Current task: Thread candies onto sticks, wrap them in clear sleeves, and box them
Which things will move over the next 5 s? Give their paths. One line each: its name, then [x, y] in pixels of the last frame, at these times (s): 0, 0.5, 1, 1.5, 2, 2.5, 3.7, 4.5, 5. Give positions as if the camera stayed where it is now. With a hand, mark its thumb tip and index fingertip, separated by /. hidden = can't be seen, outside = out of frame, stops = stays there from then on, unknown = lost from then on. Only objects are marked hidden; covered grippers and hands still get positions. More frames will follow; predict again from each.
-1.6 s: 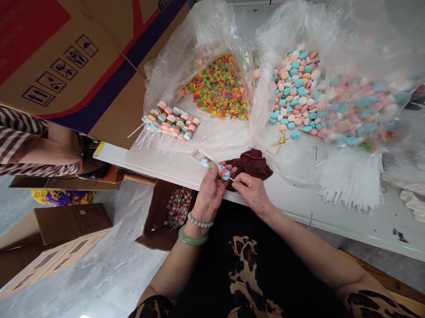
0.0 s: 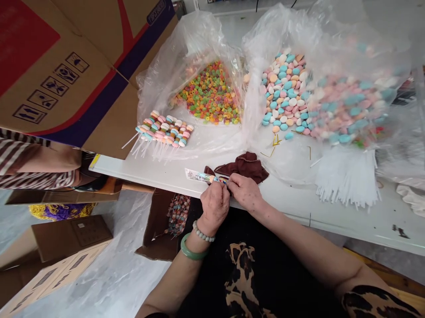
candy skewer in clear sleeve: [209, 178] [219, 163] [202, 165] [205, 164] [210, 168] [203, 172] [210, 168] [205, 166] [217, 179]
left hand: [226, 187]/[226, 192] [225, 178]/[228, 175] [217, 174]/[218, 167] [221, 179]/[221, 182] [230, 185]/[228, 186] [225, 180]/[220, 190] [225, 179]/[229, 178] [222, 168]/[224, 168] unknown
right hand: [228, 182]/[230, 189] [233, 179]/[228, 180] [224, 184]/[223, 191] [225, 186]/[224, 191] [234, 182]/[228, 184] [229, 186]/[226, 191] [225, 181]/[227, 186] [224, 185]/[216, 178] [226, 185]/[227, 190]

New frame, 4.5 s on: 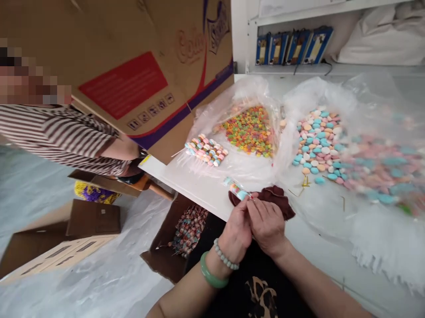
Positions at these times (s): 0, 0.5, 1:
candy skewer in clear sleeve: [236, 189] [246, 203] [273, 199]
right hand: [250, 211]/[244, 202] [255, 212]/[253, 217] [268, 197]/[266, 199]

